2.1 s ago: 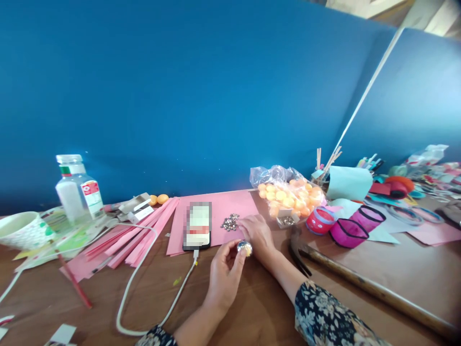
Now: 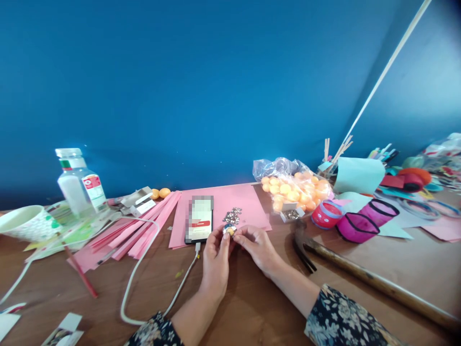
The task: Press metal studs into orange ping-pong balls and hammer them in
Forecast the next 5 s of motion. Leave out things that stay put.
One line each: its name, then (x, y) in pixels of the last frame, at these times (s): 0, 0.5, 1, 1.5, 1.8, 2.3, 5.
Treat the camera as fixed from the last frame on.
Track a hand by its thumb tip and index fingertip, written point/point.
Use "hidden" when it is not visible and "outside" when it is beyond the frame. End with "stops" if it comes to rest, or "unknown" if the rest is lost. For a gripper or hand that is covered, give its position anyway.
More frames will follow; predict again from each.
right hand: (235, 235)/(235, 239) (235, 235)/(235, 240) (235, 236)/(236, 241) (235, 236)/(235, 241) (235, 236)/(235, 241) (235, 236)/(236, 242) (234, 240)/(236, 228)

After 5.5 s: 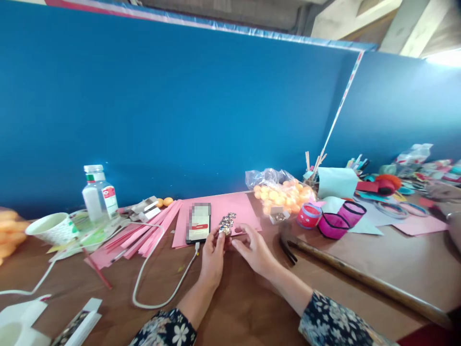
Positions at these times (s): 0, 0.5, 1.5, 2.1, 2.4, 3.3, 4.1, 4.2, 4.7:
claw hammer with wooden handle: (340, 267) (340, 268) (281, 282) (280, 282) (278, 282) (282, 282) (277, 280) stops
left hand: (222, 232)/(223, 228) (221, 234)/(223, 227) (226, 235)/(226, 225) (226, 235)/(226, 226) (225, 235)/(226, 226) (233, 240)/(227, 227) (223, 234)/(225, 227) (223, 233)/(225, 226) (229, 236)/(226, 224)
right hand: (236, 241)/(235, 227) (312, 251)/(302, 237) (258, 253)/(254, 247) (253, 254)/(250, 250) (253, 251)/(250, 248) (256, 254)/(253, 251) (253, 251)/(250, 249) (253, 251)/(249, 247) (255, 250)/(254, 251)

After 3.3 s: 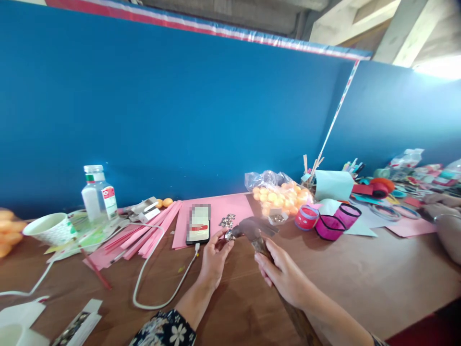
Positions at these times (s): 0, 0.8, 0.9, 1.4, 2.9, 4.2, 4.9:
left hand: (233, 242)/(227, 228) (223, 235)/(226, 229) (223, 235)/(225, 228) (229, 237)/(226, 226) (228, 238)/(227, 227) (238, 246)/(232, 229) (237, 244)/(231, 229)

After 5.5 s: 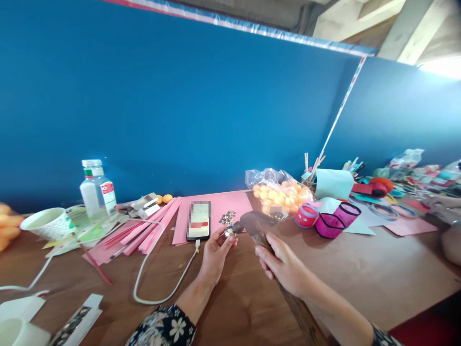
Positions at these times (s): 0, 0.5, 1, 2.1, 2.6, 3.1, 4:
claw hammer with wooden handle: (287, 278) (287, 278) (281, 281) (278, 280) (304, 280) (326, 276) (324, 262)
left hand: (234, 236)/(230, 225) (230, 233)/(230, 228) (231, 234)/(230, 231) (216, 229)/(234, 243) (221, 231)/(232, 232) (238, 242)/(231, 228) (241, 244)/(235, 229)
right hand: (259, 247)/(261, 252) (259, 249)/(259, 253) (257, 251)/(255, 250) (252, 251)/(254, 258) (273, 247)/(268, 236) (292, 249)/(286, 239) (269, 245)/(261, 231)

